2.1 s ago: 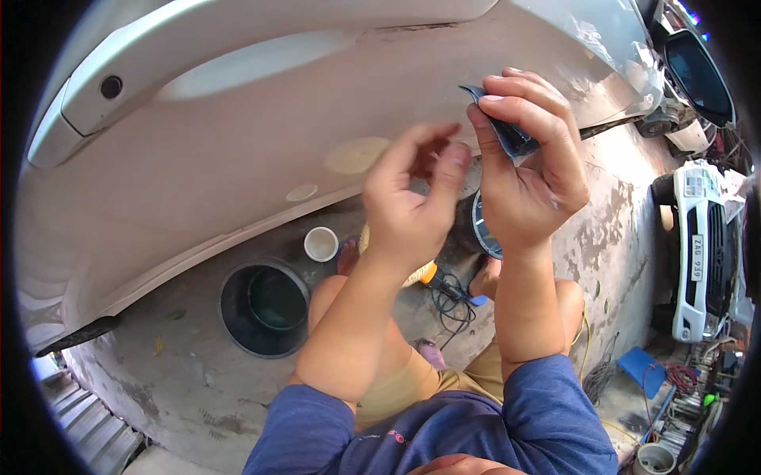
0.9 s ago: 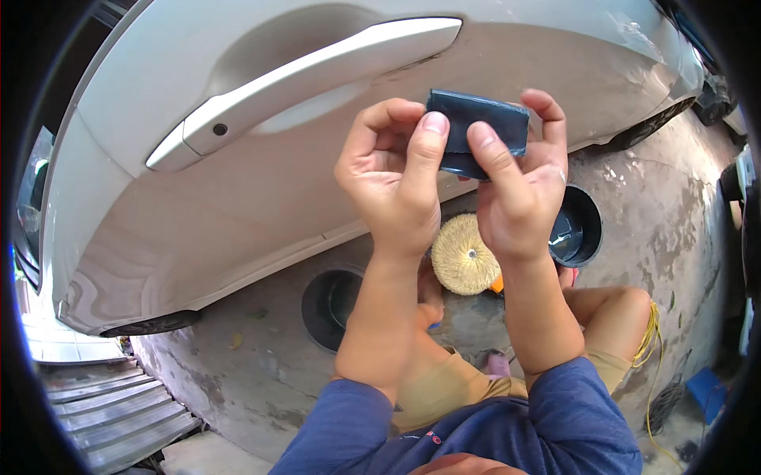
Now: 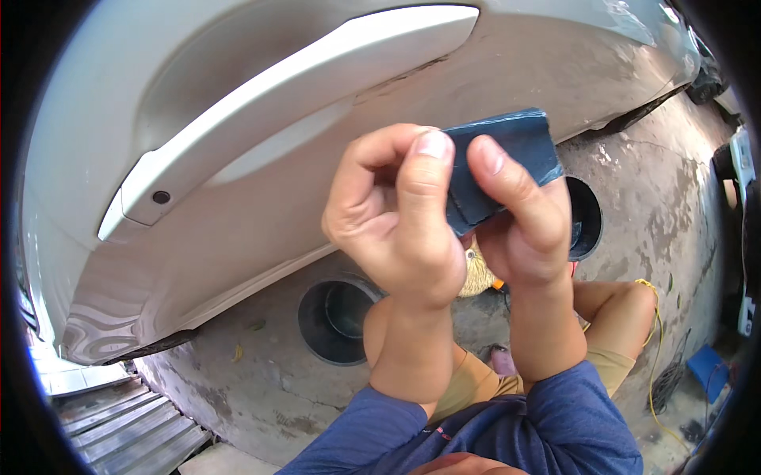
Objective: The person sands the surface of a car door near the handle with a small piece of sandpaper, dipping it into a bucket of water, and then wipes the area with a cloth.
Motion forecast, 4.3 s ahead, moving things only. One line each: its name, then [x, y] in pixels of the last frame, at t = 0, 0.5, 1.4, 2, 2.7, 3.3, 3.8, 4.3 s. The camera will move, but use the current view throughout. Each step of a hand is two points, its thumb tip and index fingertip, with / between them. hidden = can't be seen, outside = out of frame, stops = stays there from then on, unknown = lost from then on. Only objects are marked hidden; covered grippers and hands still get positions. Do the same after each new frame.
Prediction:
folded dark sandpaper: [502, 164] [477, 164] [508, 83] [509, 88] [488, 105] [486, 104] [467, 110] [482, 101]
left hand: [429, 142]/[428, 139] [396, 145]/[402, 148] [395, 138]/[409, 133] [395, 141]/[410, 136] [341, 166]/[375, 157] [328, 173]/[362, 165] [293, 196]/[353, 166] [299, 192]/[354, 170]
right hand: [482, 145]/[464, 135] [434, 159]/[424, 143] [455, 57]/[451, 89] [457, 63]/[453, 95] [464, 66]/[450, 93] [437, 76]/[427, 106] [435, 71]/[426, 102] [433, 72]/[422, 100]

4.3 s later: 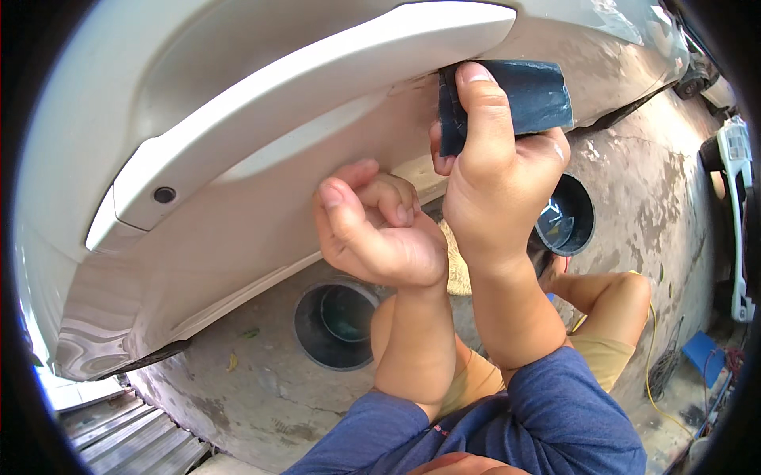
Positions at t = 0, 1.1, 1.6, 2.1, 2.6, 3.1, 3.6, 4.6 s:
folded dark sandpaper: [511, 101] [560, 87] [536, 89] [527, 92] [532, 95] [488, 106] [477, 107] [513, 107]
left hand: [316, 190]/[371, 167] [314, 194]/[370, 170] [315, 193]/[371, 173] [296, 191]/[332, 135] [217, 184]/[303, 92] [222, 166]/[311, 152] [223, 162]/[316, 200] [240, 161]/[322, 190]
right hand: [465, 69]/[450, 97] [519, 59]/[500, 84] [507, 58]/[495, 86] [490, 59]/[473, 91] [494, 52]/[471, 87] [457, 76]/[438, 105] [443, 88]/[426, 116] [447, 95]/[432, 114]

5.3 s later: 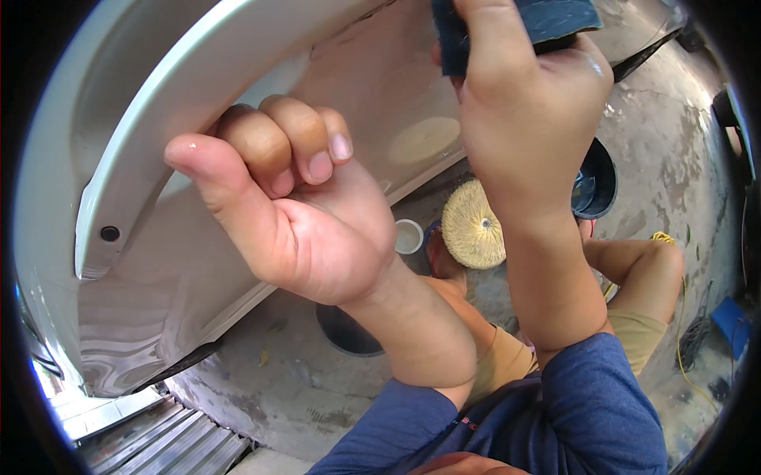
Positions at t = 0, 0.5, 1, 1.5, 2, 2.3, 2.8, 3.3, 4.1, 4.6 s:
folded dark sandpaper: [529, 21] [468, 35] [543, 2] outside outside outside outside outside [576, 187] [566, 188]
left hand: [160, 176]/[240, 145] [166, 175]/[238, 121] [172, 180]/[231, 97] [173, 171]/[221, 62] [189, 148]/[283, 134] [194, 135]/[282, 98] [199, 143]/[263, 52] [202, 155]/[266, 39] [146, 225]/[191, 244] [134, 248]/[149, 210]
right hand: [454, 5]/[443, 28] [445, 3]/[432, 25] outside/[474, 2] outside outside outside outside outside [565, 185]/[573, 188] [560, 193]/[564, 192]

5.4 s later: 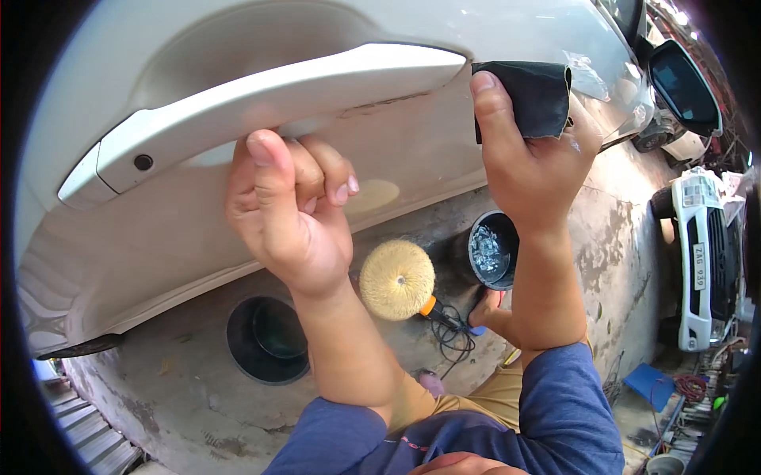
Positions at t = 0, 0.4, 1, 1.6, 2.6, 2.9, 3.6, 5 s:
folded dark sandpaper: [530, 97] [519, 90] [523, 92] [528, 88] [509, 100] [527, 85] [536, 104] [484, 238]
left hand: [236, 140]/[300, 138] [239, 144]/[302, 130] [243, 148]/[300, 114] [244, 149]/[300, 99] [255, 141]/[304, 116] [257, 142]/[303, 113] [274, 142]/[319, 122] [467, 228]/[474, 211]
right hand: [478, 88]/[483, 86] [467, 79]/[475, 84] [468, 83]/[477, 90] [473, 77]/[480, 90] [461, 94]/[467, 105] [480, 70]/[491, 81] [494, 93]/[501, 96] [503, 233]/[506, 214]

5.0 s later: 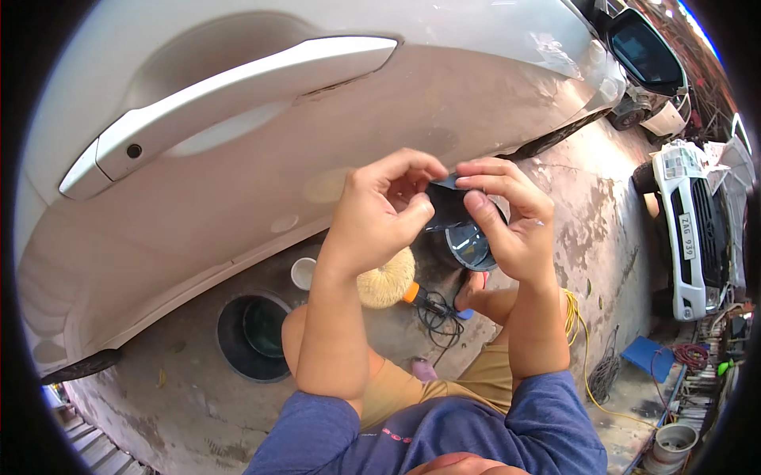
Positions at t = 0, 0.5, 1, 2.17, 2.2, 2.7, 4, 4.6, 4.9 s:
folded dark sandpaper: [449, 204] [465, 212] [469, 196] [476, 59] [479, 61] [468, 73] stops
left hand: [433, 196]/[437, 179] [448, 179]/[453, 177] [450, 180]/[448, 170] [279, 99]/[282, 97] [278, 94]/[289, 97] [276, 88]/[288, 100] [255, 94]/[284, 112] [214, 99]/[260, 53] [212, 103]/[256, 53]
right hand: [468, 198]/[468, 180] [463, 203]/[467, 184] [475, 188]/[486, 169] [432, 47]/[442, 52] [431, 48]/[443, 51] [421, 56]/[436, 53] stops

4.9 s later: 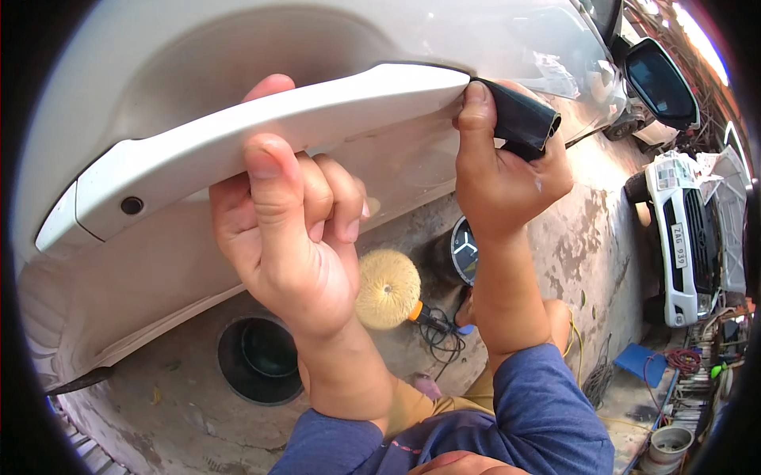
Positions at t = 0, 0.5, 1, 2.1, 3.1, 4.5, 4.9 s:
folded dark sandpaper: [521, 119] [515, 124] [531, 97] [533, 63] [535, 70] [531, 74] [534, 105]
right hand: [472, 93]/[487, 88] [475, 94]/[487, 90] [484, 87]/[492, 85] [485, 78]/[503, 78] [497, 62]/[502, 58] [491, 68]/[487, 71] [490, 90]/[501, 85]

